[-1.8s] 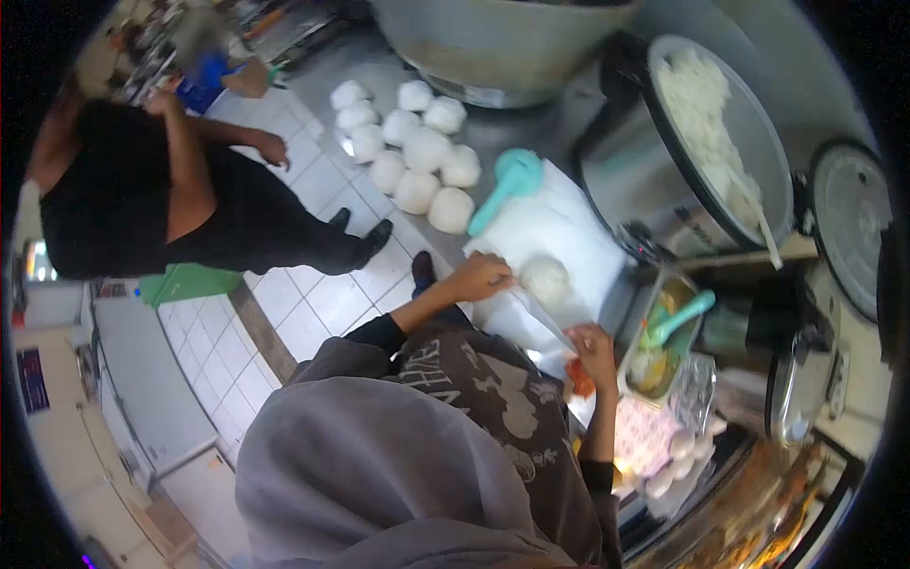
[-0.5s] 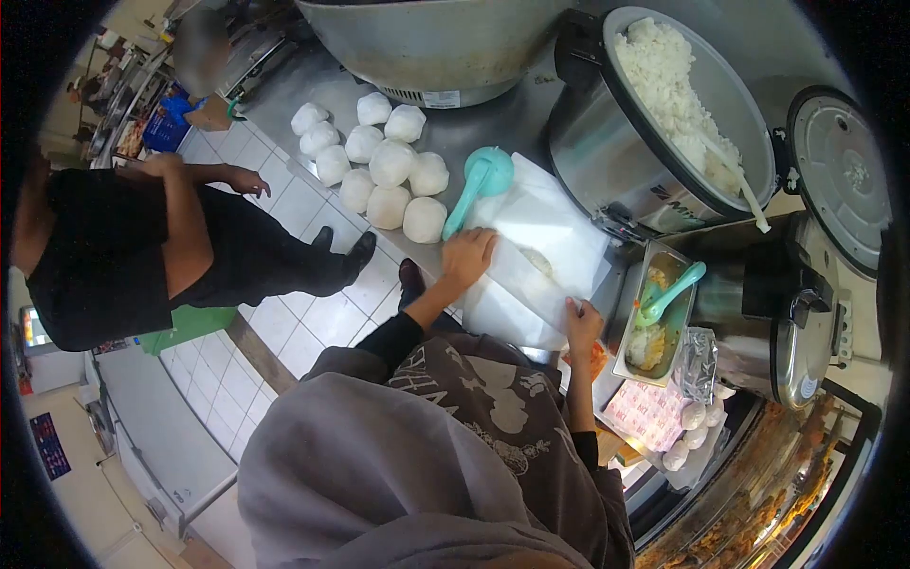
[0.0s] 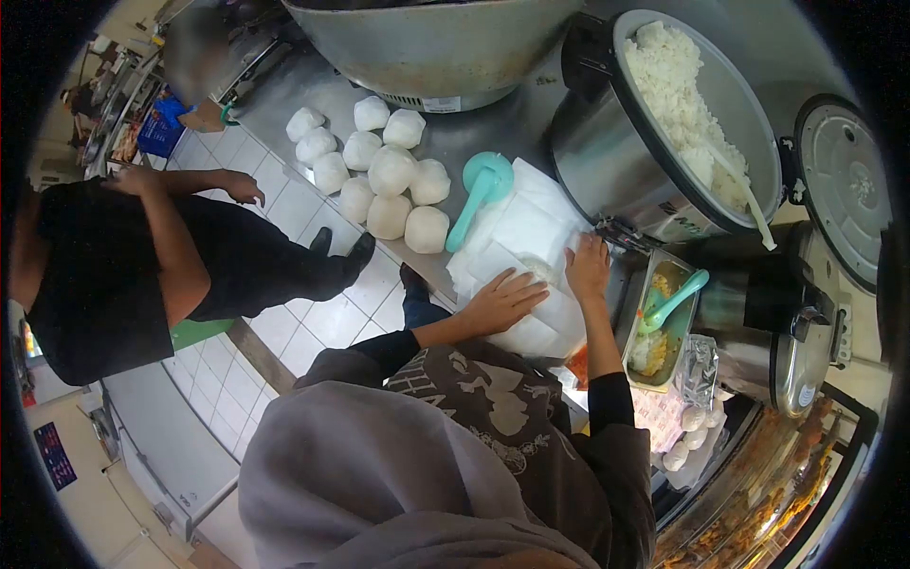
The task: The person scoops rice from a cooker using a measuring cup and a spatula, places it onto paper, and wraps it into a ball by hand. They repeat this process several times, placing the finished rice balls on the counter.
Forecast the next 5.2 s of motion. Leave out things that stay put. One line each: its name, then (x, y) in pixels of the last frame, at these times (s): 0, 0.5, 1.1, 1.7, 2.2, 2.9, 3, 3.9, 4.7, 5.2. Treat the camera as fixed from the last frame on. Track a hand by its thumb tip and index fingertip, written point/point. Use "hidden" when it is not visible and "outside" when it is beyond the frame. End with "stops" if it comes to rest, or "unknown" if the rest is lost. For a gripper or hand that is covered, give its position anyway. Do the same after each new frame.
white slotted rice spatula: (741, 186) (741, 186) (741, 186) (741, 186) (741, 186) (741, 186) (741, 186) (741, 186) (754, 181) (756, 123)
rice ball with white wrapping paper: (530, 277) (534, 281) (536, 270) (519, 281) (535, 274) (548, 276) (548, 276) (510, 208) (341, 117) (342, 114)
left hand: (526, 313)/(544, 294) (522, 311)/(544, 293) (528, 306)/(550, 293) (530, 307)/(539, 282) (510, 274)/(523, 262) (526, 262)/(531, 250) (522, 268)/(531, 253) (515, 237)/(507, 183) (356, 117)/(324, 121) (472, 231)/(451, 202)
right hand: (572, 248)/(585, 234) (592, 267)/(596, 250) (583, 283)/(578, 258) (546, 316)/(546, 286) (555, 319)/(564, 308) (573, 298)/(572, 295) (565, 304)/(572, 290) (516, 223)/(529, 196) (741, 160)/(756, 173) (775, 129)/(780, 120)

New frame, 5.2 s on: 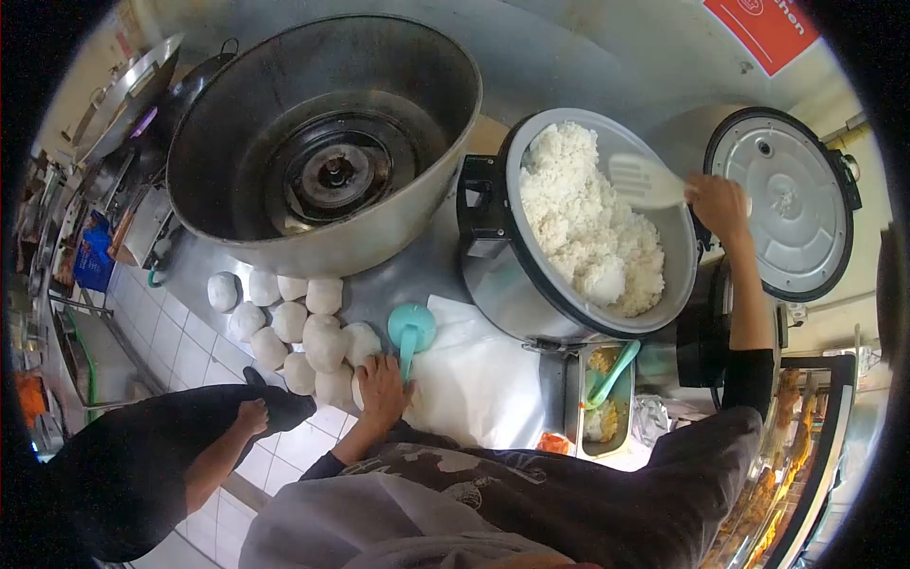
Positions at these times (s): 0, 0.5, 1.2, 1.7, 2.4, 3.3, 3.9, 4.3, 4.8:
teal measuring scoop: (411, 331) (430, 341) (587, 193) (618, 211) (627, 190) (622, 184) (630, 188) (616, 161) (634, 162)
white slotted rice spatula: (663, 186) (610, 134) (643, 218) (658, 236) (660, 193) (664, 187) (668, 168) (662, 193) (672, 272)
left hand: (412, 383)/(386, 361) (400, 381)/(391, 370) (564, 213)/(559, 203) (621, 241)/(620, 242) (625, 238)/(616, 232) (606, 241)/(596, 242) (601, 249)/(592, 249) (606, 224)/(598, 223) (621, 222)/(615, 224)
right hand: (685, 199)/(689, 184) (634, 126)/(635, 120) (669, 218)/(675, 218) (674, 244)/(680, 243) (674, 239)/(656, 258) (679, 217)/(671, 240) (680, 212)/(681, 230) (675, 242)/(665, 256) (691, 321)/(680, 332)

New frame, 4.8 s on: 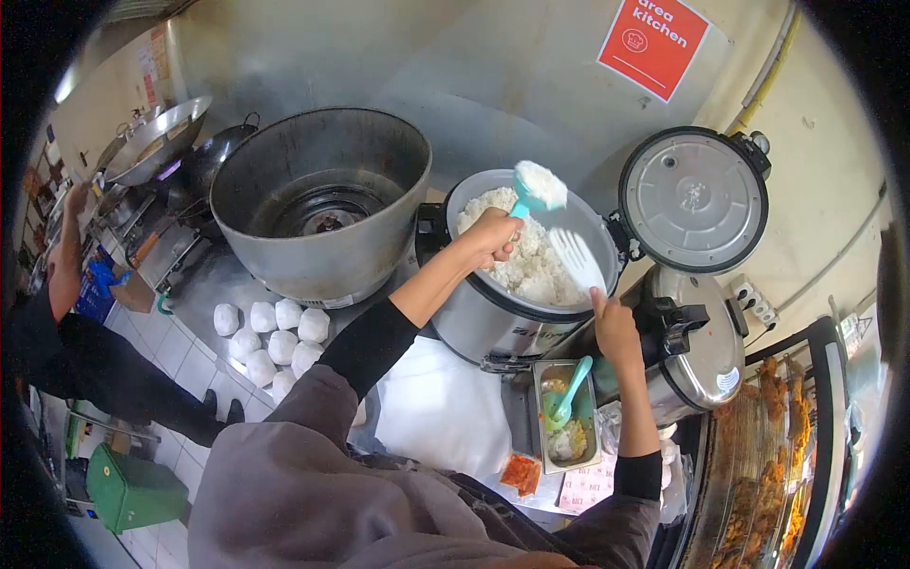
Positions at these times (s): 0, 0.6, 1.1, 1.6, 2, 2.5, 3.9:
teal measuring scoop: (535, 189) (530, 202) (519, 199) (455, 408) (430, 378) (381, 357) (381, 357)
white slotted rice spatula: (580, 263) (556, 213) (586, 280) stops
left hand: (521, 225)/(519, 229) (519, 240)/(514, 242) (490, 234)/(492, 245) (420, 436)/(426, 414) (410, 421)/(409, 397) (432, 473)/(433, 449) (438, 456)/(447, 441)
right hand: (599, 289)/(603, 312) (567, 239)/(565, 268) (578, 255)/(600, 252) (604, 358)/(604, 350) (474, 457)/(473, 451) (457, 459)/(457, 458) (466, 397)/(471, 383)

